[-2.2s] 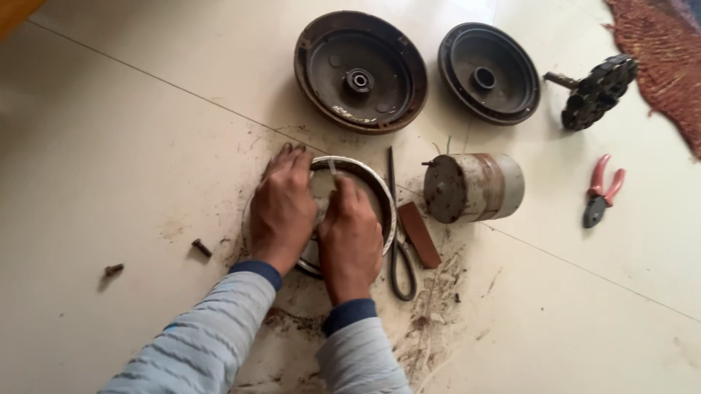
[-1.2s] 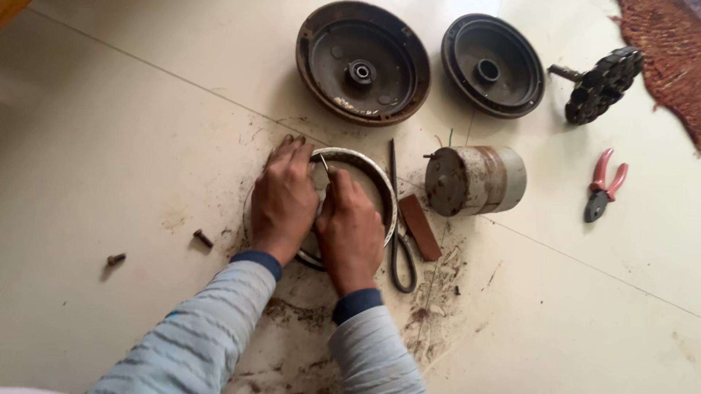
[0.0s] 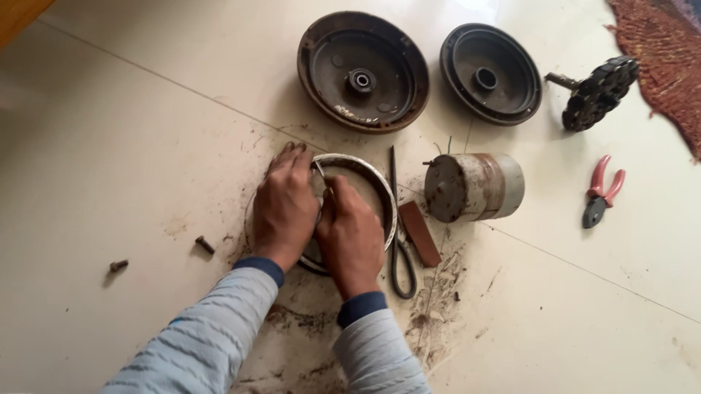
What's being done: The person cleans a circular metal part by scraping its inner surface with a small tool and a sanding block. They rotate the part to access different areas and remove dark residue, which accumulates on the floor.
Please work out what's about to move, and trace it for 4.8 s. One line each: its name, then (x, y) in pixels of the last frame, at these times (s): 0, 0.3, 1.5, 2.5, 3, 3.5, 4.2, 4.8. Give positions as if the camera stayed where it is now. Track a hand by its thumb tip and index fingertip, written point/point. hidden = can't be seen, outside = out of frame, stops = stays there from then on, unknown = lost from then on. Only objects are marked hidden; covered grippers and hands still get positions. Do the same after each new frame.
small screwdriver: (328, 188) (329, 188) (335, 187) (330, 189) (330, 190) (356, 176) (343, 189) (359, 194)
left hand: (302, 177)/(306, 150) (303, 172)/(306, 150) (300, 178)/(307, 151) (301, 173)/(304, 150) (305, 173)/(305, 149) (303, 180)/(307, 149) (300, 193)/(288, 188) (307, 190)/(313, 167)
right hand: (327, 192)/(327, 177) (333, 192)/(333, 180) (336, 194)/(339, 185) (332, 191)/(331, 179) (332, 188)/(332, 180) (352, 174)/(346, 173) (335, 197)/(344, 165) (355, 200)/(360, 182)

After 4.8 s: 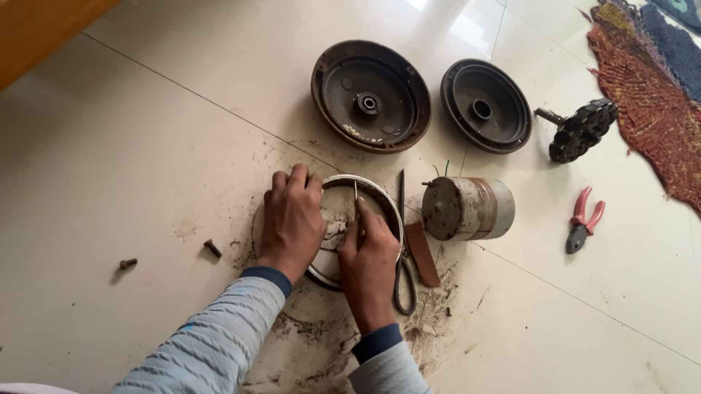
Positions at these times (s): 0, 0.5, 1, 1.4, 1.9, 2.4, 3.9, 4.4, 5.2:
small screwdriver: (357, 209) (344, 208) (341, 206) (356, 207) (345, 208) (345, 208) (346, 210) (355, 210) (349, 210)
left hand: (307, 202)/(313, 181) (316, 194)/(315, 187) stops
right hand: (354, 215)/(359, 197) (344, 223)/(347, 198) (339, 225)/(343, 199) (353, 222)/(361, 195) (343, 228)/(350, 199) (342, 228)/(345, 199) (335, 232)/(349, 200) (348, 230)/(359, 205) (353, 221)/(351, 209)

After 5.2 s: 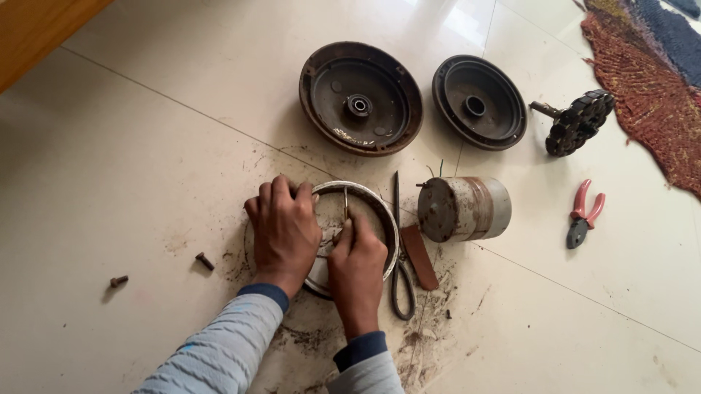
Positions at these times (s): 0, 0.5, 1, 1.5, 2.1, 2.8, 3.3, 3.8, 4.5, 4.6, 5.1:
small screwdriver: (346, 213) (353, 217) (360, 214) (356, 217) (360, 213) (348, 217) (349, 215) (351, 218) (353, 222) (344, 228) (360, 222)
left hand: (311, 199)/(305, 192) (311, 200)/(306, 192) (305, 203)/(304, 192) (307, 203)/(306, 189) (310, 200)/(307, 192) (315, 197)/(306, 185) (314, 198)/(307, 190) (311, 199)/(306, 191) (314, 198)/(309, 187) (318, 197)/(316, 187) (326, 199)/(311, 181)
right hand: (350, 224)/(347, 211) (360, 220)/(350, 206) (368, 218)/(357, 203) (364, 221)/(355, 208) (355, 226)/(365, 200) (343, 237)/(352, 202) (342, 236)/(351, 203) (341, 239)/(353, 206) (346, 238)/(358, 209) (338, 240)/(349, 208) (355, 236)/(363, 209)

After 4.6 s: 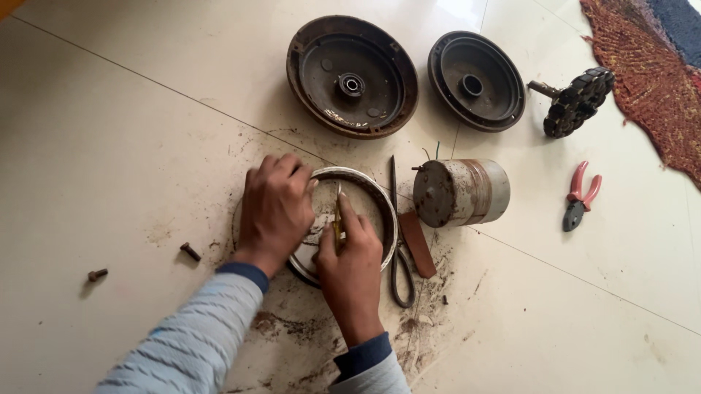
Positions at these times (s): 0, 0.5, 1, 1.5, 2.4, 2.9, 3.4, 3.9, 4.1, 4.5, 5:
small screwdriver: (337, 214) (354, 208) (357, 206) (364, 209) (365, 209) (349, 205) (354, 204) (354, 201) (348, 203) (355, 201) (358, 202)
left hand: (310, 183)/(308, 173) (319, 185)/(303, 167) (297, 192)/(288, 177) (298, 194)/(293, 182) (300, 197)/(296, 185) (299, 197)/(295, 186) (302, 199)/(300, 170) (320, 175)/(307, 175) stops
right hand: (331, 226)/(343, 194) (349, 222)/(358, 195) (351, 221)/(357, 201) (356, 226)/(364, 202) (359, 226)/(366, 201) (343, 223)/(350, 200) (348, 221)/(353, 197) (349, 217)/(357, 194) (341, 220)/(345, 195) (349, 217)/(356, 195) (351, 218)/(359, 195)

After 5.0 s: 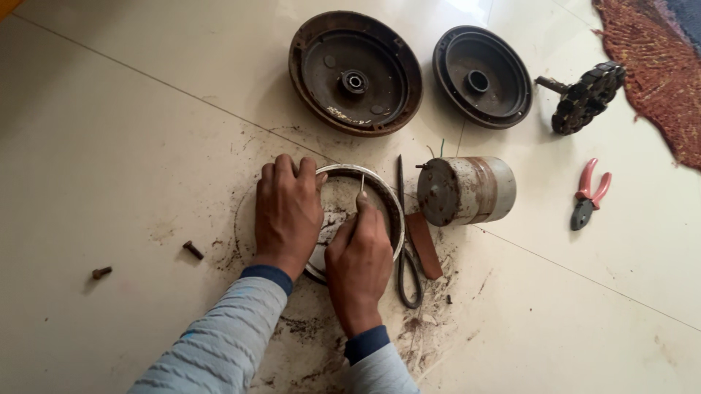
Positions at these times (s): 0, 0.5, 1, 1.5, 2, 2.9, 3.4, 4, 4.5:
small screwdriver: (361, 200) (362, 199) (350, 194) (350, 192) (358, 191) (339, 193) stops
right hand: (355, 216)/(363, 193) (356, 215)/(366, 189) (346, 212)/(350, 188) (345, 212)/(350, 187) (353, 208)/(357, 181) (335, 211)/(337, 188) (334, 210)/(336, 187) (337, 210)/(340, 190) (336, 209)/(339, 184)

